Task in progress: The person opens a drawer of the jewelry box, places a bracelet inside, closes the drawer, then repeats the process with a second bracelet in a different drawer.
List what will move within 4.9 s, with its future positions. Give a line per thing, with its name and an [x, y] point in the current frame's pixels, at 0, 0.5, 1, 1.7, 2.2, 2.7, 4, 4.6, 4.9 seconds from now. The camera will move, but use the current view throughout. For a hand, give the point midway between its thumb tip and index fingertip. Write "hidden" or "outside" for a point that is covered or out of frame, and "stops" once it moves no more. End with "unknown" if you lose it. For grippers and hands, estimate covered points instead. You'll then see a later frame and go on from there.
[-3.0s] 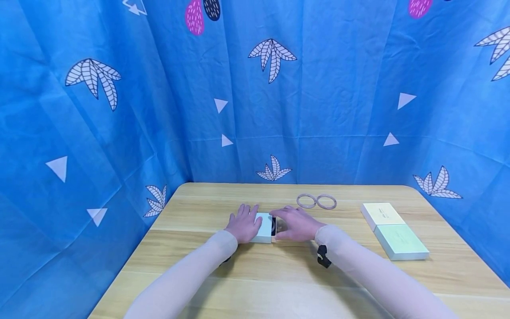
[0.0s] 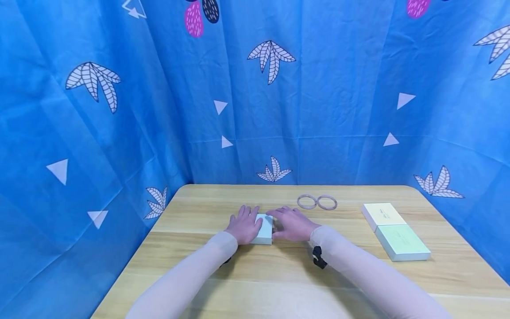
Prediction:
light blue jewelry box with drawer: [260, 229] [260, 229] [259, 229] [258, 229] [259, 230] [258, 229] [247, 221] [238, 218] [234, 217]
left hand: [258, 212] [257, 213] [257, 212] [256, 222] [254, 228] [254, 227] [241, 219] [232, 217] [229, 216]
right hand: [265, 226] [266, 221] [262, 224] [260, 229] [260, 229] [260, 229] [247, 221] [237, 218] [234, 218]

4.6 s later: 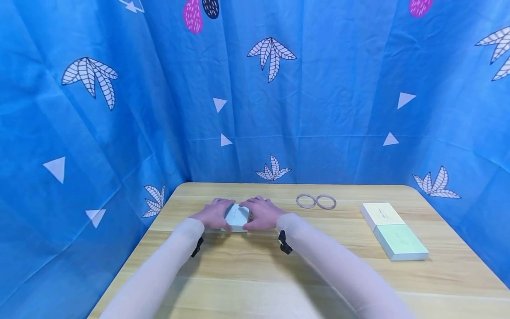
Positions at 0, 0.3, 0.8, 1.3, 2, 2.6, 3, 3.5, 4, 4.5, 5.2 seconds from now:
light blue jewelry box with drawer: [237, 217] [233, 216] [230, 215] [227, 216] stops
left hand: [231, 216] [228, 215] [224, 215] [221, 216] [223, 209] [223, 204] stops
right hand: [236, 217] [233, 217] [230, 217] [227, 217] [227, 218] [227, 218] [227, 218] [227, 218] [234, 218] [252, 223] [279, 225]

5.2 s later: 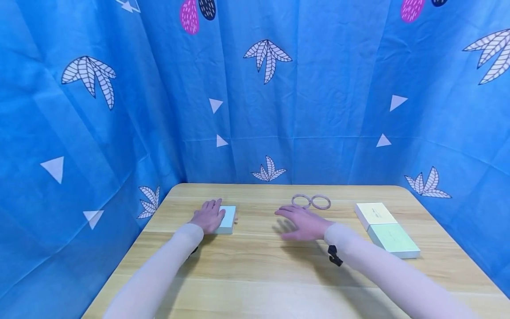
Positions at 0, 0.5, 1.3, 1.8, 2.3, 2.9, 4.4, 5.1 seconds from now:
right hand: [275, 225] [292, 225] [322, 226] [339, 226] [352, 228] [364, 231] [367, 234] [367, 234]

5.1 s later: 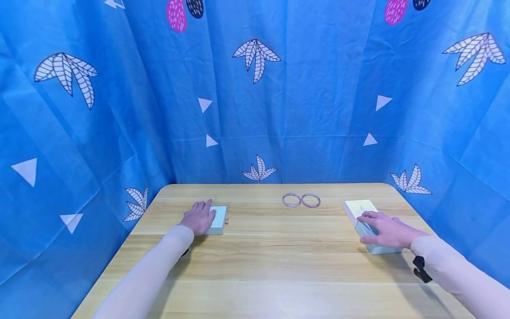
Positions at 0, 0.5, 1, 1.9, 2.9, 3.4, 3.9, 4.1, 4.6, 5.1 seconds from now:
mint green jewelry box: [379, 237] [379, 238] [380, 238] [380, 237] [380, 239] [376, 237] [371, 235] [367, 233] [355, 230] [340, 226]

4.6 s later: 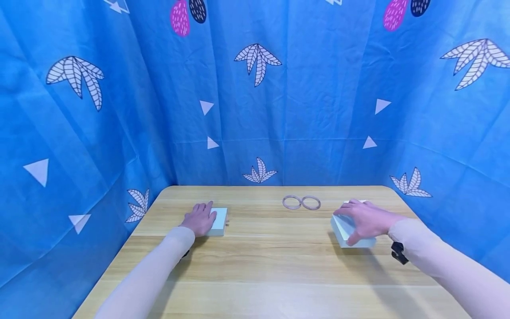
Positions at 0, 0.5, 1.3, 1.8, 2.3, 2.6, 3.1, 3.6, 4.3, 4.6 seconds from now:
mint green jewelry box: [353, 229] [338, 226] [315, 224] [301, 224] [291, 225] [285, 225] [279, 225] [274, 224] stops
right hand: [337, 230] [322, 227] [299, 224] [286, 224] [275, 226] [269, 226] [263, 225] [258, 225] stops

